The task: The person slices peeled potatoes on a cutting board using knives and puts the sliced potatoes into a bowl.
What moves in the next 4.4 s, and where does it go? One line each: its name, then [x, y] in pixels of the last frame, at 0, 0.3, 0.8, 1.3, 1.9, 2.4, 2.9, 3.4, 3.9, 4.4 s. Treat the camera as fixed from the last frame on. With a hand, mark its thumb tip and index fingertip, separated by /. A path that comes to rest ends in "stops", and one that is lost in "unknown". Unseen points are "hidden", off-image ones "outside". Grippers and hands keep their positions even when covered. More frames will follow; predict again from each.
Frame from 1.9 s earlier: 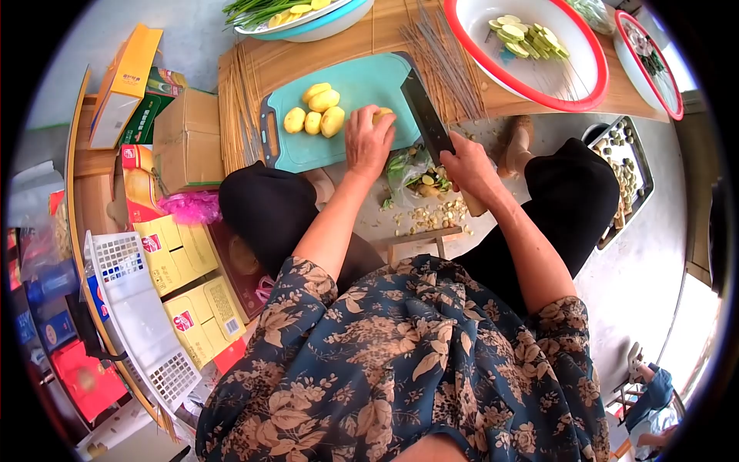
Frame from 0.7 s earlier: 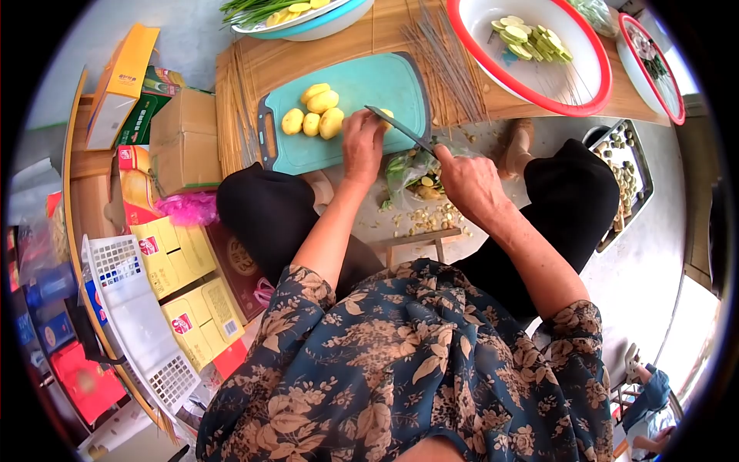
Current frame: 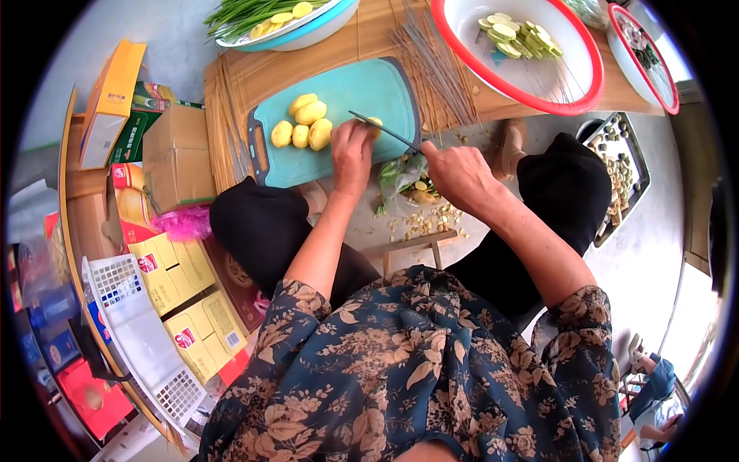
cleaver with wooden handle: [387, 132] [379, 128] [391, 140] [391, 140] [375, 126] [384, 139] [385, 138] [371, 129] [373, 130] [377, 137]
right hand: [438, 164]/[435, 159] [423, 154]/[420, 150] [442, 176]/[441, 173] [442, 174]/[442, 172] [418, 157]/[417, 151] [433, 177]/[436, 172] [435, 175]/[435, 169] [415, 158]/[414, 153] [423, 165]/[423, 161] [429, 173]/[429, 169]

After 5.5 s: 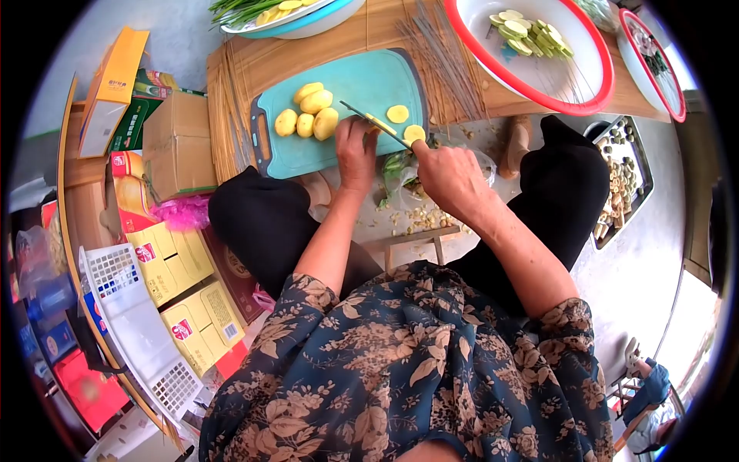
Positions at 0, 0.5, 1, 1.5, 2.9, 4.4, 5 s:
right hand: [427, 163]/[428, 160] [413, 150]/[413, 147] [415, 145]/[413, 141] [422, 160]/[422, 157] [418, 156]/[419, 153] stops

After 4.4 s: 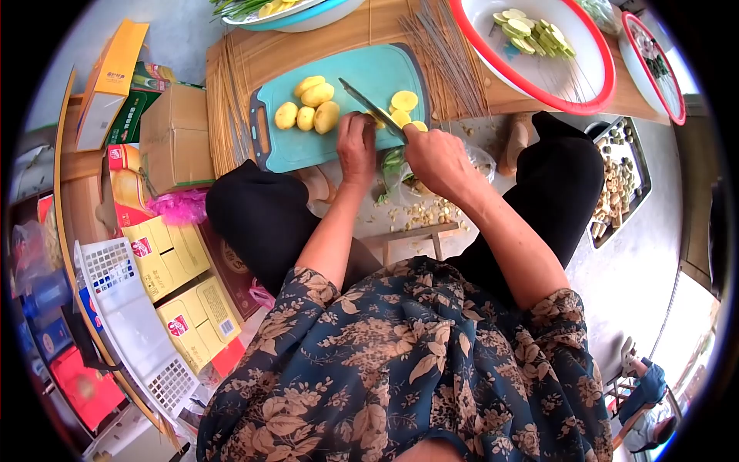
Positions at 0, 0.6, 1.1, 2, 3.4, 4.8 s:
peeled potato: [373, 120] [372, 121] [369, 122] [371, 122] [371, 125] [360, 135]
left hand: [371, 125]/[370, 120] [371, 126]/[371, 120] [370, 125]/[371, 121] [372, 126]/[369, 121] [370, 127]/[370, 122] [363, 134]/[353, 123]

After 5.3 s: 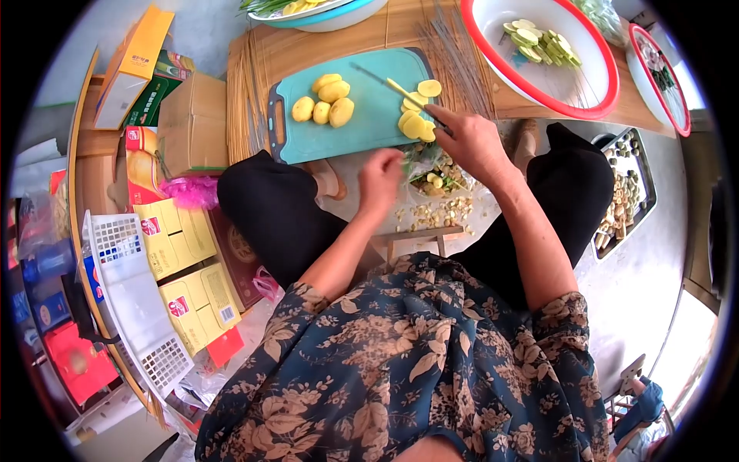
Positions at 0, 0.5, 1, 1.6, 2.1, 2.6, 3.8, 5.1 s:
cleaver with wooden handle: [397, 92] [411, 135] [406, 153] [508, 155] [501, 122] [488, 119] [438, 137] [407, 145]
bunch of potato slices: [416, 117] [416, 117] [416, 117] [416, 117] [420, 115] [412, 111] [388, 106] [387, 102]
left hand: [402, 164]/[401, 157] [401, 132]/[409, 126] [428, 128]/[424, 115] [407, 158]/[409, 154] [440, 140]/[453, 98] [427, 134]/[435, 104] [416, 117]/[389, 90] [416, 119]/[392, 93]
right hand: [438, 129]/[435, 113] [445, 150]/[428, 131] [444, 163]/[431, 149] [528, 197]/[530, 172] [519, 184]/[512, 169] [506, 173]/[497, 168] [455, 173]/[450, 175] [421, 163]/[419, 167]

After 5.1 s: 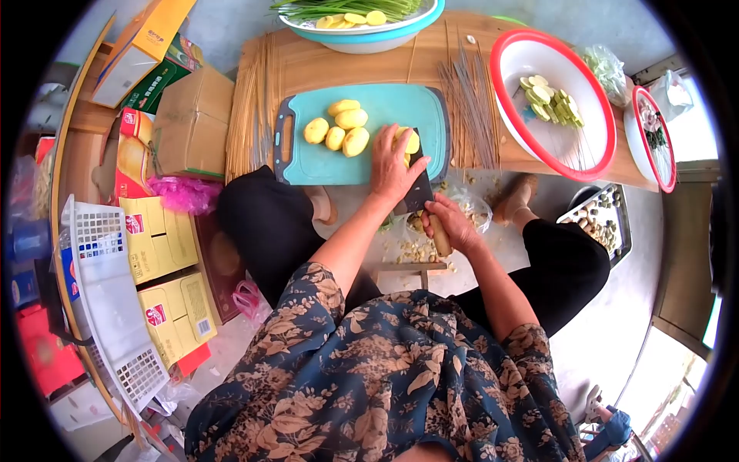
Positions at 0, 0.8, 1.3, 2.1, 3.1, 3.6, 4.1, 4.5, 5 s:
cleaver with wooden handle: [416, 185] [365, 29] [460, 90] [459, 156] [425, 149] [415, 155] [413, 149] [408, 144] [415, 157]
peeled potato: [356, 141] [356, 141] [356, 141] [391, 148] stops
bunch of potato slices: [406, 141] outside [341, 17] stops
left hand: [428, 161]/[410, 132] outside [339, 61]/[338, 58] [389, 148]/[387, 142] [389, 151]/[396, 140] stops
right hand: [427, 204]/[424, 208] [386, 52]/[386, 58] [477, 137]/[476, 138] [464, 188]/[462, 191] [455, 197]/[453, 186] [452, 199]/[449, 193] [446, 190]/[446, 188] [437, 180]/[438, 179] [451, 201]/[449, 198]

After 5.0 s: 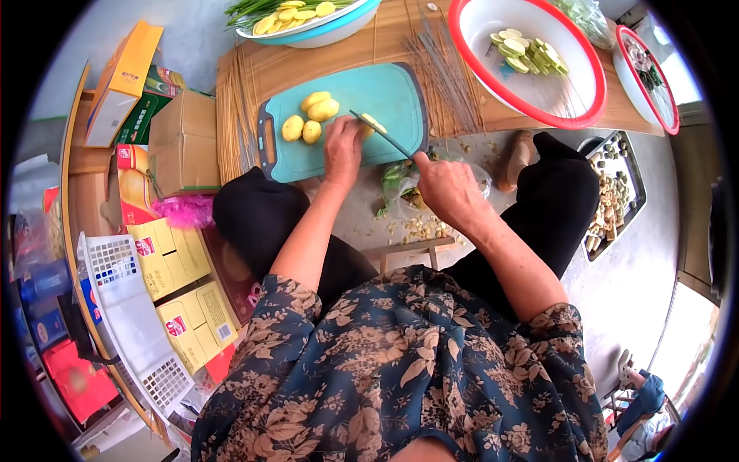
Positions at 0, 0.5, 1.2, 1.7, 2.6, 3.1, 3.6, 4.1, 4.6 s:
cleaver with wooden handle: [383, 135] [375, 128] [378, 131] [377, 134] [371, 130] [375, 134] [364, 122] [372, 136] [360, 124]
right hand: [429, 173]/[428, 170] [418, 162]/[419, 162] [424, 168]/[424, 165] [424, 168]/[424, 166] [419, 166]/[417, 158] [423, 169]/[422, 167] [406, 152]/[405, 151] [419, 170]/[420, 167] [401, 154]/[401, 152]

